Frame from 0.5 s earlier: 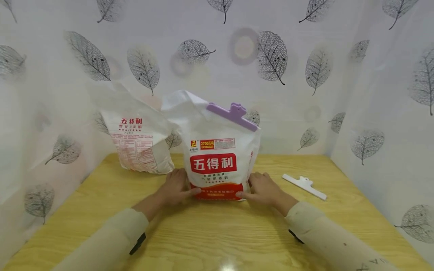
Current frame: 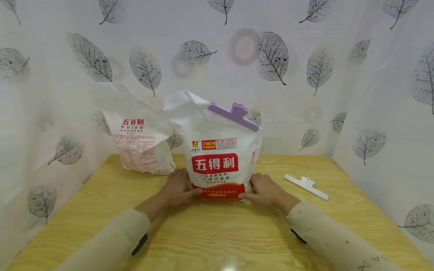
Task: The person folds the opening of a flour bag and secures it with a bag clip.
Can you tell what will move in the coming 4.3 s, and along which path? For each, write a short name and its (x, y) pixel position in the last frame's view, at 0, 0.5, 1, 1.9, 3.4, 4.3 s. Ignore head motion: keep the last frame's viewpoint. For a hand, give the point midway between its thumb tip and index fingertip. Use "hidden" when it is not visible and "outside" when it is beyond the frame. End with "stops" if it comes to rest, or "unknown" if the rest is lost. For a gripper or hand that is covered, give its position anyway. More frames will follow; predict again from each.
red-labelled flour bag with purple clip: (218, 151) (219, 151) (218, 150) (220, 145) (223, 140) (224, 136)
left hand: (198, 180) (198, 180) (198, 179) (200, 176) (202, 171) (205, 167)
right hand: (238, 186) (238, 185) (238, 185) (242, 180) (245, 177) (246, 172)

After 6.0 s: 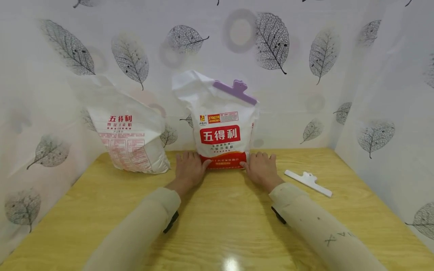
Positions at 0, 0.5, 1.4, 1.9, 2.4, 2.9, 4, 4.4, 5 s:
left hand: (202, 159) (203, 158) (197, 159) (192, 163) (182, 165) (173, 171) (155, 175) (146, 175) (130, 174)
right hand: (247, 163) (248, 161) (246, 164) (239, 166) (230, 166) (220, 168) (202, 169) (192, 170) (182, 174)

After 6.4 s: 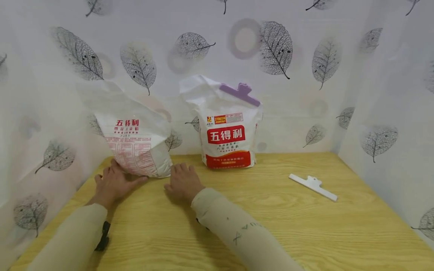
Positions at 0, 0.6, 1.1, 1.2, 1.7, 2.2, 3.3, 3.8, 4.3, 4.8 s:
white flour bag with fine red print: (132, 135) (132, 135) (134, 135) (134, 135) (138, 138) (140, 140) (143, 145) (144, 146) stops
left hand: (131, 168) (130, 168) (131, 169) (130, 170) (133, 171) (136, 171) (141, 178) (141, 181) (140, 181) (145, 182)
right hand: (168, 176) (167, 176) (166, 174) (166, 174) (169, 178) (174, 179) (179, 186) (181, 188) (182, 187) (185, 188)

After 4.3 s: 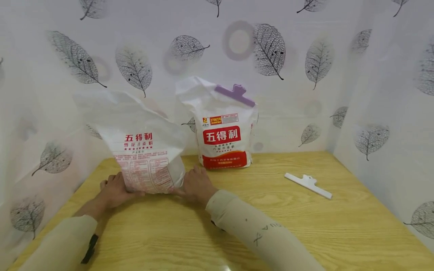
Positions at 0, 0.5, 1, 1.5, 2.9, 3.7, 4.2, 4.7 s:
white flour bag with fine red print: (141, 148) (143, 148) (145, 149) (148, 149) (155, 151) (161, 151) (164, 151) (168, 151)
left hand: (137, 182) (142, 183) (142, 184) (144, 184) (151, 187) (155, 188) (158, 187) (161, 188)
right hand: (179, 188) (182, 189) (183, 190) (186, 191) (193, 192) (197, 192) (199, 191) (202, 191)

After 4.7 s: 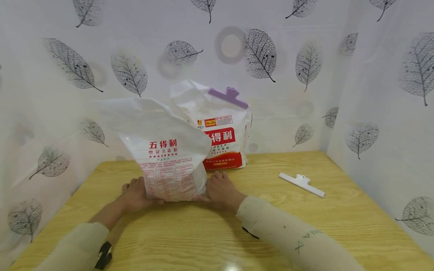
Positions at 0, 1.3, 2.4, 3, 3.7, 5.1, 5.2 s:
white flour bag with fine red print: (164, 154) (173, 153) (183, 154) (191, 153) (202, 153) (216, 153) (217, 152)
left hand: (157, 190) (164, 191) (173, 192) (179, 191) (188, 191) (197, 182) (194, 177)
right hand: (198, 192) (205, 191) (216, 191) (224, 191) (235, 193) (250, 188) (250, 185)

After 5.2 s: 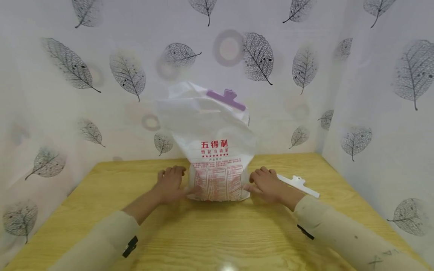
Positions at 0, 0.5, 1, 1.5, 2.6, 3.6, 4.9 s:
left hand: (192, 178) (176, 159) (163, 132) (168, 104) (214, 122) (206, 120) (206, 121)
right hand: (247, 186) (255, 164) (257, 150) (256, 142) (253, 147) (256, 146) (298, 181)

